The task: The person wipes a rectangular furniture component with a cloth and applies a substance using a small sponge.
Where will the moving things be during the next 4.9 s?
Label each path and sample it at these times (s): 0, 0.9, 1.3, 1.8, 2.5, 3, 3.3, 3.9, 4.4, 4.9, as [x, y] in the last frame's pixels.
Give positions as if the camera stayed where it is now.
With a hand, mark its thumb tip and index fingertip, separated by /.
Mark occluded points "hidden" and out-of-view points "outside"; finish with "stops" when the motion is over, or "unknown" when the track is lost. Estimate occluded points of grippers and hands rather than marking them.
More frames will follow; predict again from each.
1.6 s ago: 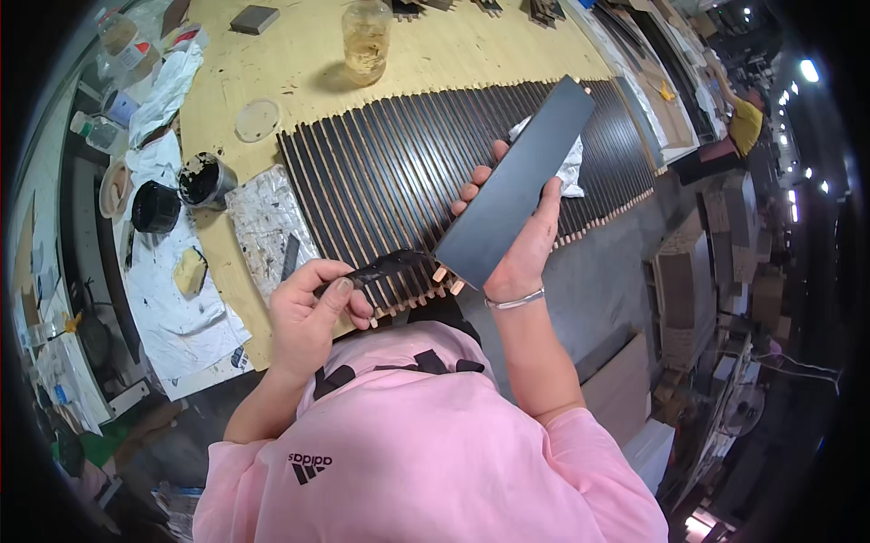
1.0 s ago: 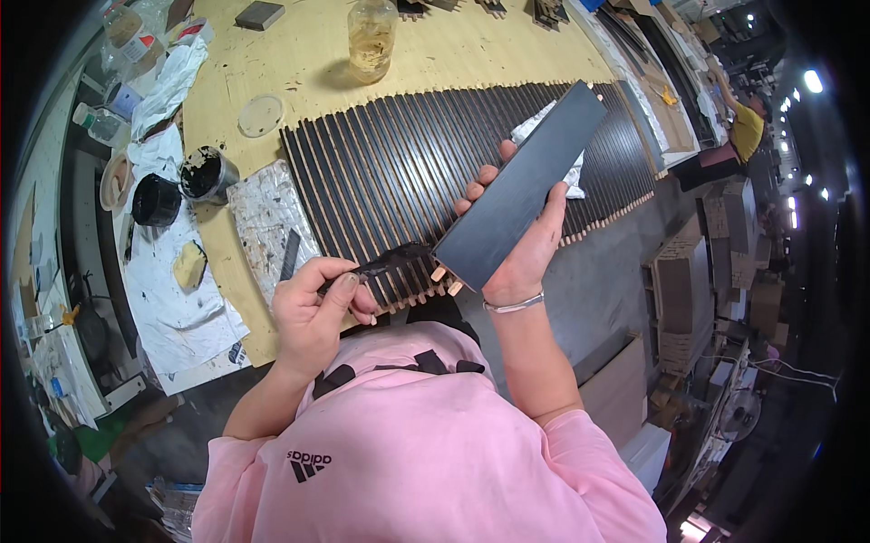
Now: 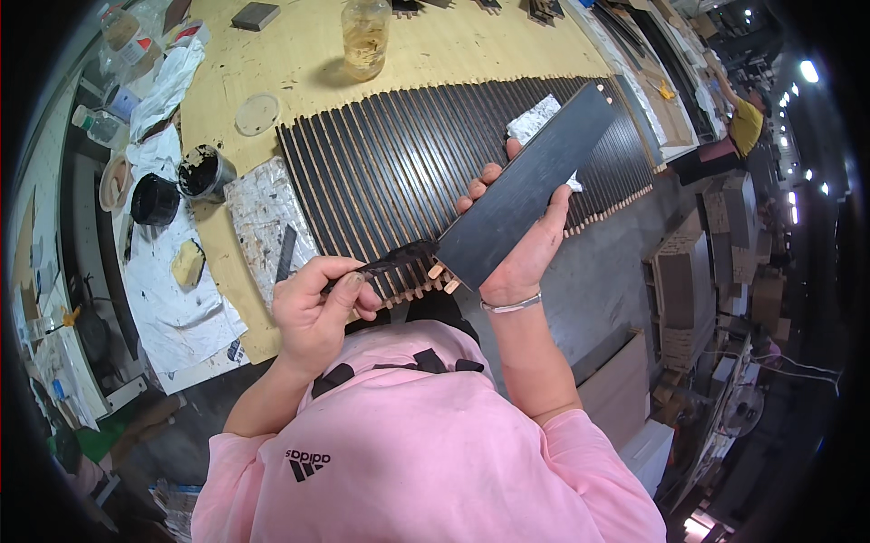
black rectangular board with dowels: [529, 187] [521, 186] [516, 182] [517, 183] [511, 166] [485, 181] [470, 184] [401, 213] [399, 218] [393, 216]
black-stained putty knife: [382, 263] [380, 262] [373, 259] [377, 264] [335, 243] [330, 228] [321, 218] [282, 100] [289, 104] [285, 109]
left hand: [352, 275]/[363, 273] [349, 274]/[357, 267] [351, 274]/[353, 265] [349, 279]/[357, 269] [304, 260]/[311, 253] [304, 242]/[310, 237] [295, 233]/[303, 227] [336, 158]/[310, 109] [327, 168]/[315, 119] [324, 171]/[309, 123]
right hand: [568, 188]/[515, 144] [559, 183]/[507, 143] [556, 179]/[499, 141] [557, 180]/[502, 141] [548, 188]/[469, 170] [530, 205]/[444, 215] [516, 218]/[437, 220] [453, 261]/[423, 283] stops

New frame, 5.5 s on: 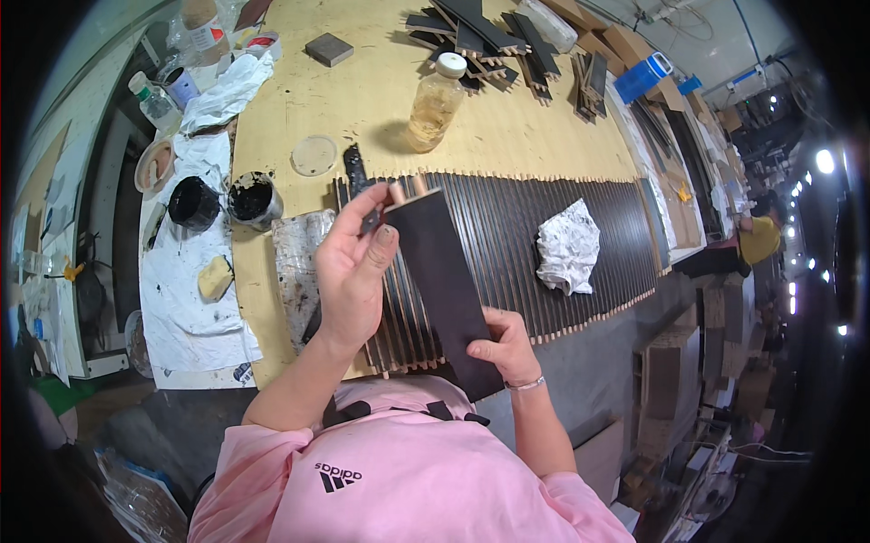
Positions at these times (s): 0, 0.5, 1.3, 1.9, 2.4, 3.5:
black rectangular board with dowels: [443, 291] [534, 280] [541, 265] [559, 269] [568, 270] [562, 267]
black-stained putty knife: [357, 176] [351, 194] [406, 263] [434, 336] [433, 347] [437, 338]
left hand: [389, 230]/[384, 190] [361, 245]/[365, 209] [386, 307]/[389, 274] [405, 346]/[414, 330] [398, 356]/[409, 338] [409, 355]/[413, 329]
right hand: [467, 348]/[455, 317] [566, 288]/[505, 251] [576, 254]/[534, 219] [591, 251]/[568, 223] [582, 250]/[572, 228] [590, 246]/[573, 215]

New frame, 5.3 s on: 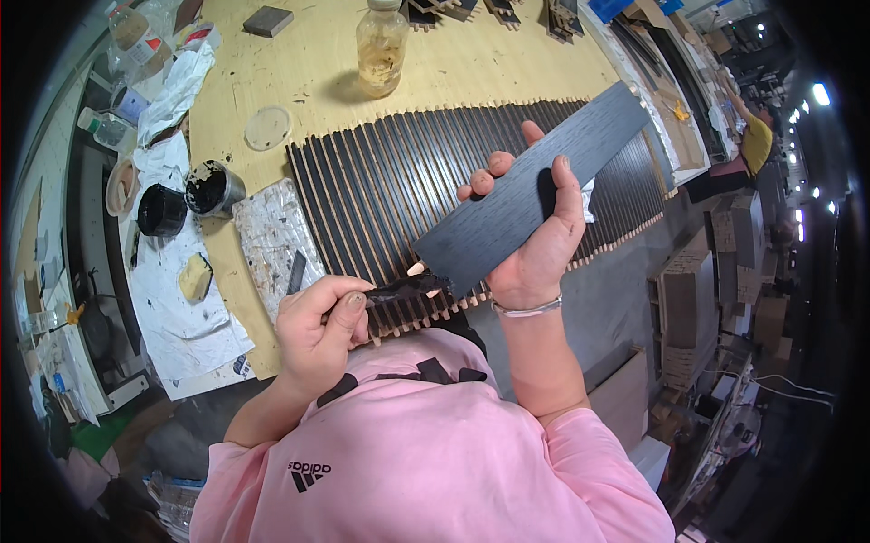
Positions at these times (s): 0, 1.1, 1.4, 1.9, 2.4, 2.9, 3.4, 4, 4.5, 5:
black rectangular board with dowels: [538, 190] [540, 196] [544, 201] [550, 205] [547, 204] [549, 208] [550, 212] [543, 207] [534, 203] [546, 214]
black-stained putty knife: [396, 291] [402, 299] [404, 301] [410, 305] [411, 316] [414, 311] [416, 318] [402, 304] stops
right hand: [564, 162]/[530, 131] [578, 172]/[541, 138] [583, 177]/[546, 143] [583, 183]/[550, 149] [581, 183]/[547, 148] [582, 186]/[545, 149] [586, 191]/[547, 152] [577, 183]/[542, 150] [571, 178]/[532, 145] [581, 192]/[542, 156]

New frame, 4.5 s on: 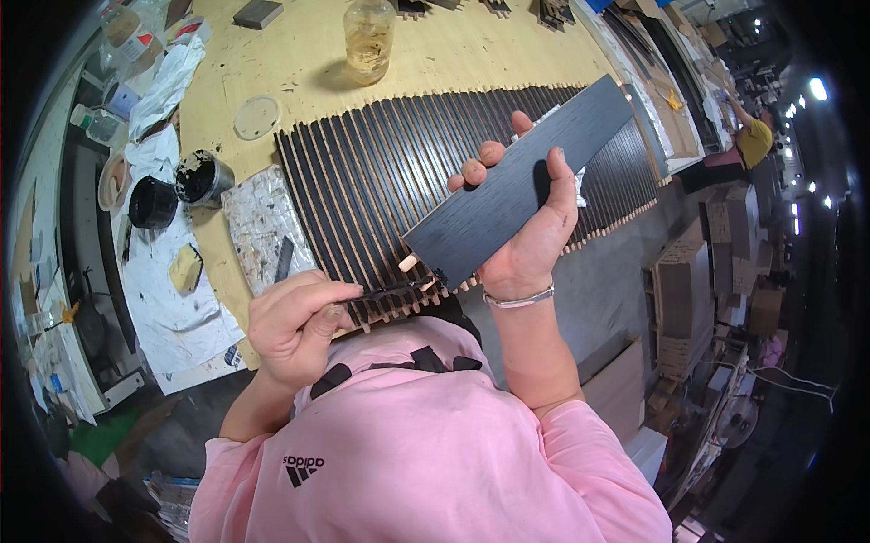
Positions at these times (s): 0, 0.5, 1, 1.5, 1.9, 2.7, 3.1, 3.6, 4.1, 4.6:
black rectangular board with dowels: [522, 182] [534, 192] [542, 202] [537, 202] [528, 201] [527, 201] [535, 200] [533, 196] [538, 202] [539, 204]
black-stained putty knife: [383, 292] [388, 292] [408, 301] [404, 311] [403, 304] [407, 322] [405, 302] [403, 318] [376, 299] [376, 303]
left hand: [341, 300]/[349, 286] [356, 297]/[365, 292] [369, 305]/[379, 299] [372, 319]/[379, 304] [368, 319]/[380, 301] [376, 332]/[389, 313] [374, 323]/[378, 302] [372, 325]/[377, 305] [348, 312]/[351, 293] [348, 319]/[349, 295]
right hand: [559, 156]/[519, 124] [569, 169]/[528, 135] [579, 181]/[545, 144] [572, 180]/[537, 146] [563, 176]/[525, 145] [562, 176]/[520, 148] [572, 177]/[532, 146] [571, 176]/[531, 143] [572, 179]/[535, 148] [572, 181]/[535, 152]

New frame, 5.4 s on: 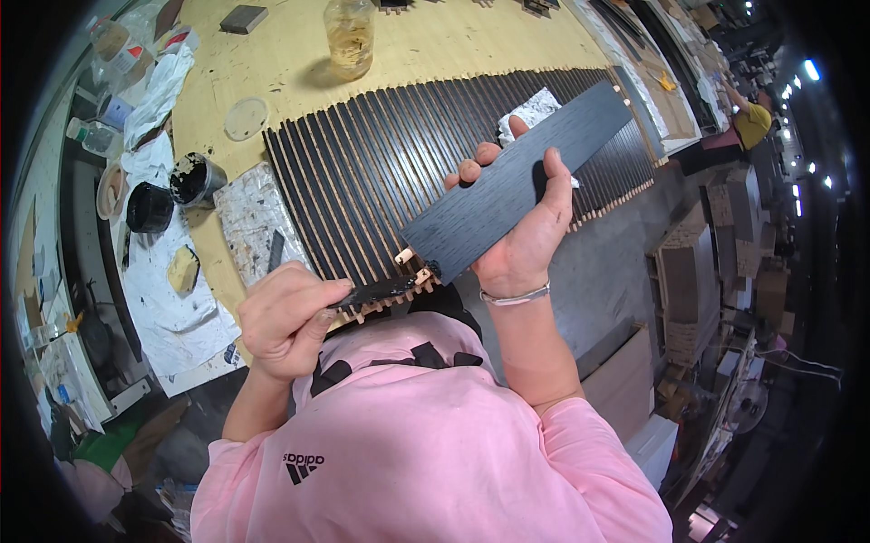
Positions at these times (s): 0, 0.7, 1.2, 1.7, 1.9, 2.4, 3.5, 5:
black rectangular board with dowels: [522, 181] [526, 180] [530, 179] [546, 186] [551, 188] [572, 196] [666, 148] [628, 140]
black-stained putty knife: [371, 292] [388, 294] [389, 293] [207, 195] [181, 185] stops
stained white cloth: [534, 113] [534, 113] [534, 113] [534, 113] [534, 113] [534, 113] [705, 122] [659, 143]
left hand: [338, 305]/[342, 285] [362, 310]/[364, 284] [360, 305]/[363, 280] [207, 221]/[201, 203] [181, 203]/[173, 186] [192, 186]/[183, 169] [609, 166]/[637, 157] [567, 181]/[577, 164]
right hand: [554, 155]/[516, 128] [562, 157]/[520, 122] [565, 160]/[524, 120] [577, 172]/[546, 135] [577, 174]/[548, 140] [594, 186]/[568, 156] [673, 142]/[655, 121] [642, 124]/[621, 105]

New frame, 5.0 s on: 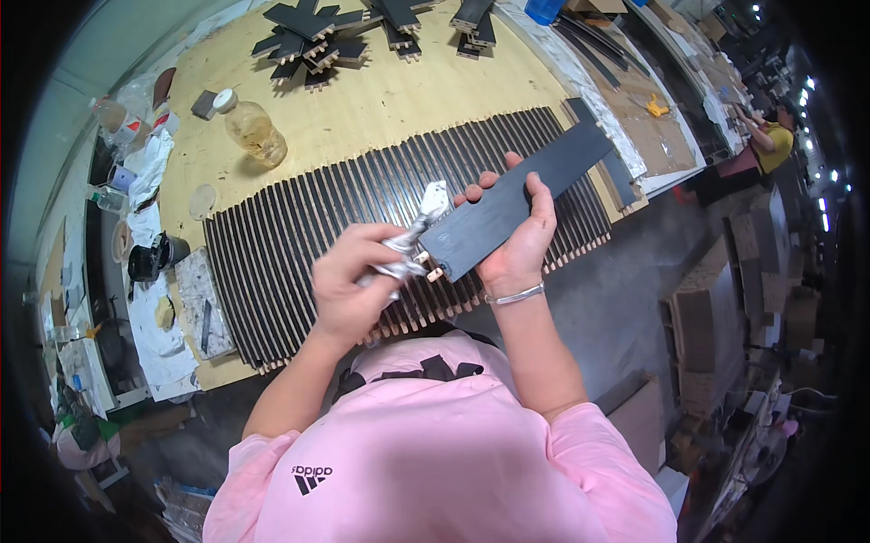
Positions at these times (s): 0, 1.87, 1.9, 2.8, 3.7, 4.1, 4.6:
black rectangular board with dowels: [517, 202] [530, 213] [531, 214] [482, 193] [297, 251] [281, 263] [313, 239]
stained white cloth: [412, 238] [367, 222] [363, 225] [242, 211] [238, 221] stops
left hand: [397, 271]/[395, 256] [360, 262]/[365, 234] [351, 258]/[353, 233] [247, 233]/[229, 208] [276, 323]/[288, 323] [163, 260]/[159, 254] [155, 258]/[155, 260]
right hand: [534, 178]/[510, 158] [553, 194]/[529, 168] [553, 195]/[528, 168] [490, 174]/[462, 158] [291, 261]/[278, 243] [273, 271]/[270, 254] [303, 253]/[301, 238]

